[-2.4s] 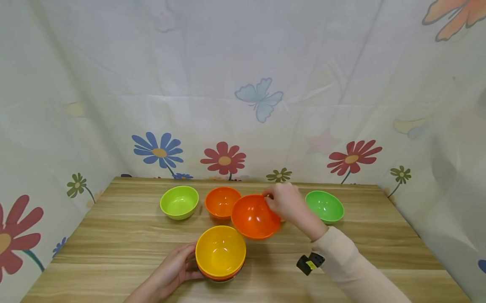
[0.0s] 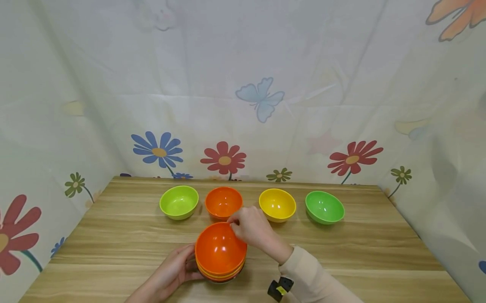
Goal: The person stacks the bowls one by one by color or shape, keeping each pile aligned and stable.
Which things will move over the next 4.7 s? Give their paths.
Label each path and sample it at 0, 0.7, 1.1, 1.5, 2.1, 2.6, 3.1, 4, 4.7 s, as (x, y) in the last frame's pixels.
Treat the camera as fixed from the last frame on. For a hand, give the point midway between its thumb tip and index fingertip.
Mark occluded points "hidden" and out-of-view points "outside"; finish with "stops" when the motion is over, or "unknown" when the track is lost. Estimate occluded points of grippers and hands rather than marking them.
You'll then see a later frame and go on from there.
right hand: (234, 221) (233, 220) (233, 221) (232, 221) (233, 221) (234, 225) (239, 221) (241, 230) (240, 233)

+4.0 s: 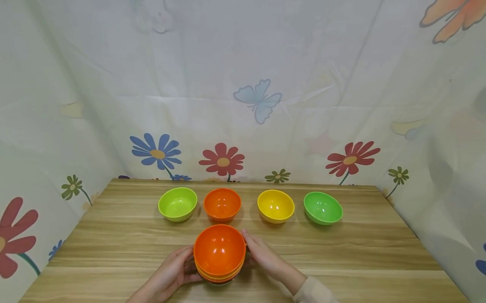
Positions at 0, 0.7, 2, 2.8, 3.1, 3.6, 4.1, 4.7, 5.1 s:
left hand: (208, 242) (208, 242) (174, 223) (162, 206) (165, 204) (168, 203) stops

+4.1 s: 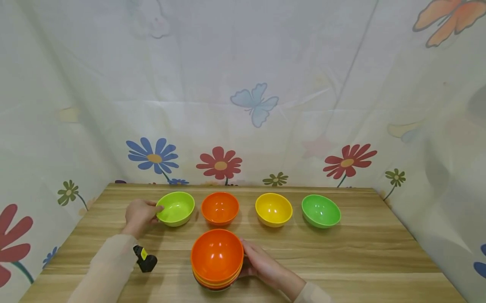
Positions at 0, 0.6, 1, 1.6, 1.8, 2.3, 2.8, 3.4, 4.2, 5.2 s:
lime green plastic bowl: (175, 209) (176, 209) (175, 209) (175, 212) (174, 214) (172, 219) (173, 217) (181, 217) (198, 224) (217, 250)
left hand: (166, 206) (165, 206) (165, 206) (165, 206) (165, 206) (168, 204) (172, 200) (182, 195) (202, 198) (222, 223)

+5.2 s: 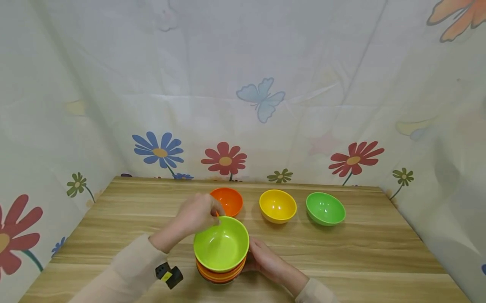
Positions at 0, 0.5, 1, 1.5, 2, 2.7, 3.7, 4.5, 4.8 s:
left hand: (226, 217) (225, 220) (224, 220) (225, 221) (225, 221) (225, 222) (220, 209) (212, 194) (210, 191)

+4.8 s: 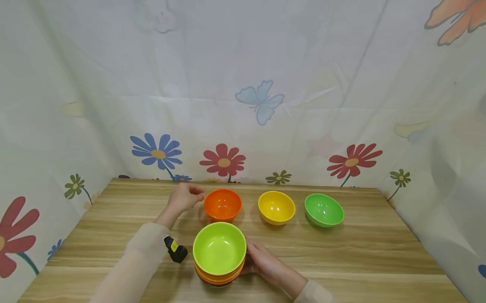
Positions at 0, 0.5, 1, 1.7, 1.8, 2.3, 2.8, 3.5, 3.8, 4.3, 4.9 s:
orange plastic bowl: (222, 205) (222, 205) (223, 206) (223, 206) (223, 206) (222, 206) (217, 205) (208, 203) (203, 200) (203, 200) (211, 205)
left hand: (208, 193) (209, 192) (214, 197) (215, 198) (214, 198) (213, 198) (209, 198) (200, 192) (197, 188) (199, 185) (210, 186)

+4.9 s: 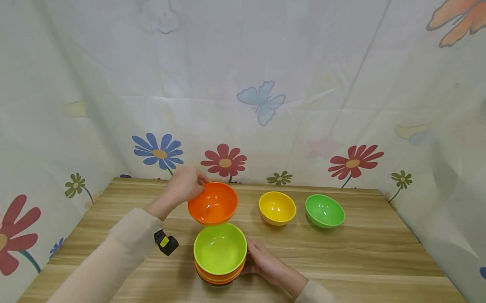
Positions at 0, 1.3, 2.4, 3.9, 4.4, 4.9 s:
orange plastic bowl: (213, 204) (220, 233) (220, 244) stops
left hand: (211, 186) (224, 209) (225, 218) stops

